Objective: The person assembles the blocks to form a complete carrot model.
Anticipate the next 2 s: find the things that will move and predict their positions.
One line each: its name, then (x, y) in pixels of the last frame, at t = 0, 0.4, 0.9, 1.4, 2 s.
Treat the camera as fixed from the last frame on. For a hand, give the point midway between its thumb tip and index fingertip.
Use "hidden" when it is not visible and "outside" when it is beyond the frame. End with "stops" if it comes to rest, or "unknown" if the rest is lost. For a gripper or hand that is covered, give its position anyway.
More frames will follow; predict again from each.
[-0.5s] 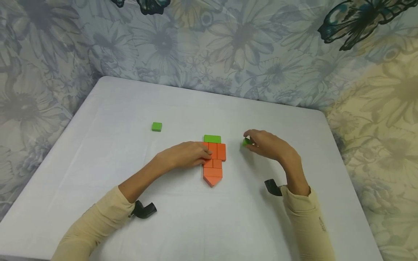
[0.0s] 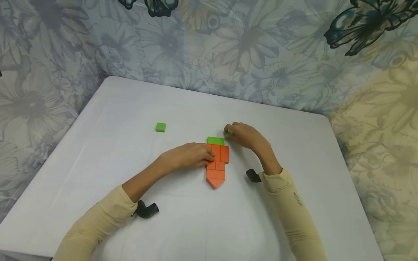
left hand: (216, 164) (216, 164) (216, 165) (218, 165) (177, 127)
right hand: (232, 137) (234, 138) (236, 137) (236, 149) (235, 149)

